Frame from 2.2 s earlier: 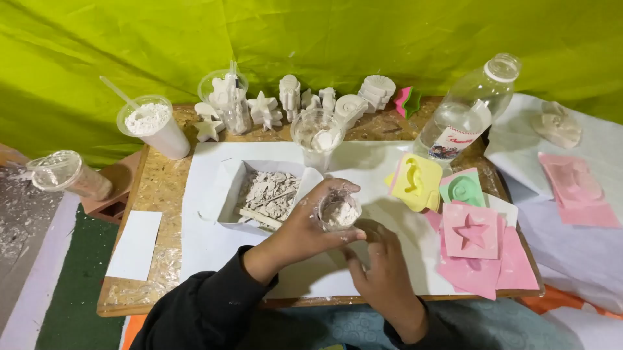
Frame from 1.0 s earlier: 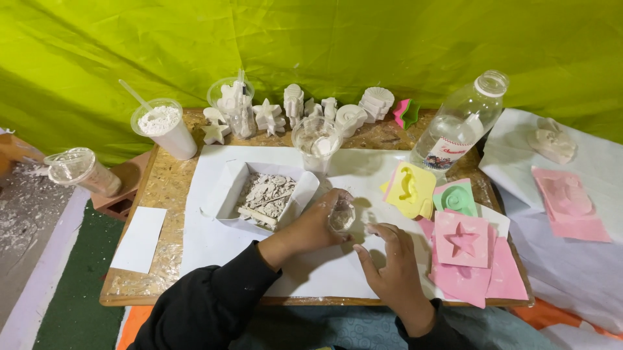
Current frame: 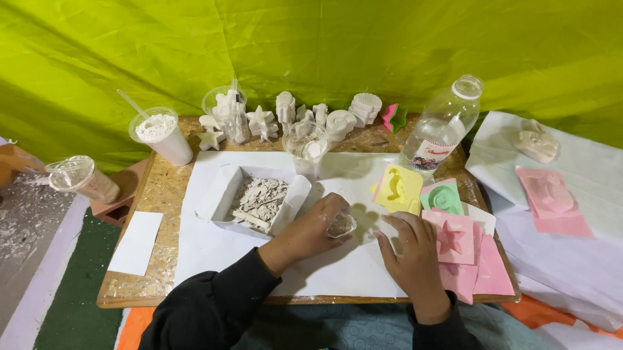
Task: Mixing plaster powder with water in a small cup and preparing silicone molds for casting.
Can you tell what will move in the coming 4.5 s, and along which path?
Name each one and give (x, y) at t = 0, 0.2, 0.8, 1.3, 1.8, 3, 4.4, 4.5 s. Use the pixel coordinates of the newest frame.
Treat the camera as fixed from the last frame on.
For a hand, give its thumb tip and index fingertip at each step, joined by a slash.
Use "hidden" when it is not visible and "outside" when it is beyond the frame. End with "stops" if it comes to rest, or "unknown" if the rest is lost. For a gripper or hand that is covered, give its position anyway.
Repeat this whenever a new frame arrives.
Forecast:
small clear plastic mixing cup: (340, 225) (338, 222) (341, 219) (337, 219) (337, 219) (361, 202) (356, 199) (354, 199)
clear plastic water bottle: (440, 129) (440, 129) (440, 129) (440, 129) (440, 129) (441, 124) (408, 157) (407, 156)
left hand: (349, 238)/(347, 216) (349, 236)/(345, 213) (353, 240)/(346, 212) (349, 240)/(346, 200) (351, 241)/(345, 202) (374, 223)/(368, 195) (378, 213)/(363, 192) (377, 214)/(361, 192)
right hand: (378, 233)/(383, 219) (377, 233)/(384, 220) (398, 229)/(410, 217) (377, 227)/(384, 215) (376, 226)/(383, 213) (409, 149)/(461, 111) (405, 168)/(425, 133) (405, 165)/(425, 134)

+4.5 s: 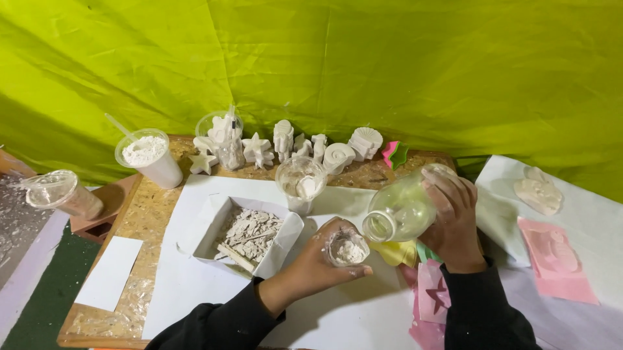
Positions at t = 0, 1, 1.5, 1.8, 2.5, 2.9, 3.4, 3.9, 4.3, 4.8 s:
clear plastic water bottle: (406, 206) (412, 202) (413, 201) (414, 200) (413, 200) (414, 199) (414, 199) (441, 182) (446, 176) (445, 175)
left hand: (370, 270)/(354, 242) (367, 266)/(353, 237) (369, 264)/(354, 236) (368, 264)/(353, 237) (367, 267)/(352, 235) (369, 266)/(355, 232) (373, 267)/(357, 232) (369, 264)/(355, 233) (365, 276)/(356, 244) (360, 288)/(359, 259)
right hand: (403, 218)/(426, 188) (407, 214)/(423, 191) (405, 213)/(424, 190) (413, 209)/(424, 190) (417, 202)/(419, 188) (417, 201)/(419, 189) (417, 202)/(420, 187) (411, 195)/(466, 166) stops

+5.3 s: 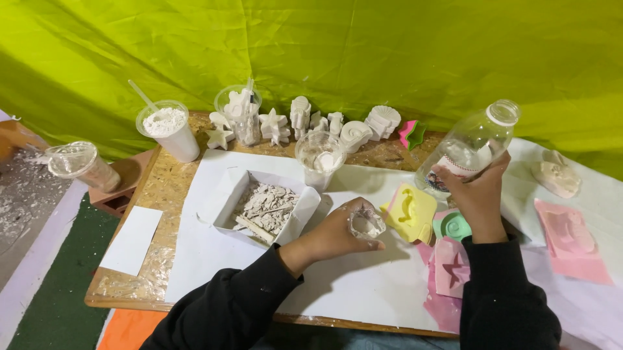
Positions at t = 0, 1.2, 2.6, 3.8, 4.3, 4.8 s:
small clear plastic mixing cup: (366, 223) (369, 221) (359, 212) (359, 218) stops
flat plaster-coated stirring stick: (254, 228) (251, 229) (381, 204) (370, 211) (375, 209) (371, 203)
left hand: (381, 246)/(375, 218) (389, 243)/(373, 212) (386, 230)/(372, 201) (379, 232)/(372, 205) (376, 224)/(368, 201) (376, 228)/(368, 201)
right hand: (429, 168)/(489, 143) (264, 246)/(261, 224) (400, 196)/(394, 184) (367, 207)/(360, 210) (373, 204)/(369, 204) (368, 203)/(366, 197)

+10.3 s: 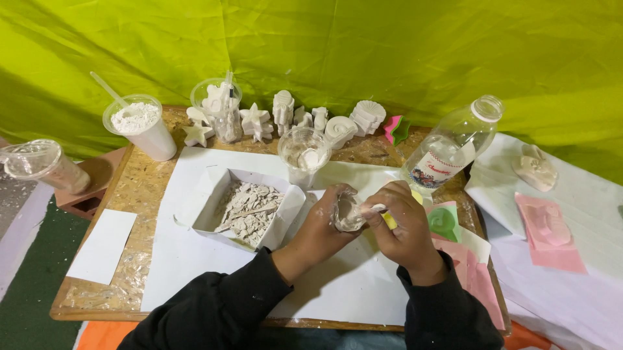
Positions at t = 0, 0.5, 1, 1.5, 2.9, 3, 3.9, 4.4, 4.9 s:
flat plaster-coated stirring stick: (368, 211) (360, 212) (364, 214) (360, 212) (363, 209) (360, 215) (356, 219) (368, 212) (369, 216)
right hand: (365, 207)/(364, 207) (356, 210)/(355, 206) (361, 212)/(359, 211) (355, 211)/(354, 208) (362, 208)/(362, 206) (356, 213)/(356, 208) (353, 217)/(353, 215) (367, 211)/(369, 208) (368, 212)/(368, 212)

